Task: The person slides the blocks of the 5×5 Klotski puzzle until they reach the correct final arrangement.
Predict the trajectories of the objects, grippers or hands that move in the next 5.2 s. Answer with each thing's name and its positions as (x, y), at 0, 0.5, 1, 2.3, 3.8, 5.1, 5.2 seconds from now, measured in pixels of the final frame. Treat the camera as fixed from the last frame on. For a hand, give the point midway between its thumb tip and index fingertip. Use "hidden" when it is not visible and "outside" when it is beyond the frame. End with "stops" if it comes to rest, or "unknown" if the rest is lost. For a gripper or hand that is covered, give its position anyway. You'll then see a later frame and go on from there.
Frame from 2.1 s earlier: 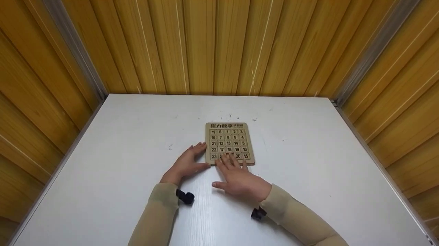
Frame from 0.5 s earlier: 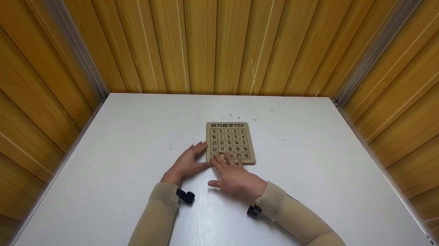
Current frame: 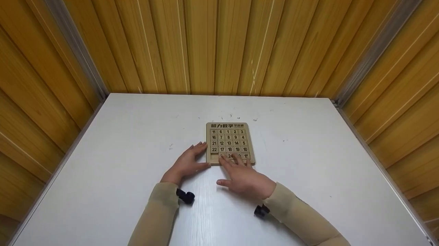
right hand: (221, 170) (217, 158) (217, 161) (217, 152) (216, 147) (216, 141) (216, 142)

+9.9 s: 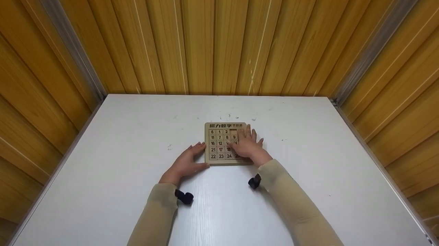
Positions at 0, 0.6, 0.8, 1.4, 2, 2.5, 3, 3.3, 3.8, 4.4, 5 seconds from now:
right hand: (237, 137) (235, 138) (233, 139) (240, 143) (240, 140) (239, 145) (237, 154) (237, 150) (238, 156) (238, 159) (238, 162)

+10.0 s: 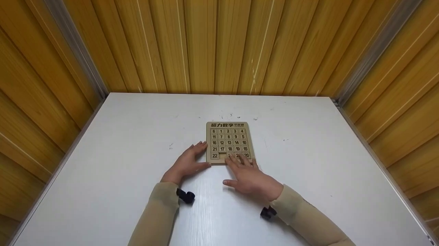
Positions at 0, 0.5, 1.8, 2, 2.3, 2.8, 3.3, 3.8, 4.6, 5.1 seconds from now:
right hand: (228, 171) (220, 171) (219, 169) (216, 164) (214, 161) (215, 168) (216, 161) (216, 150) (216, 157) (216, 145)

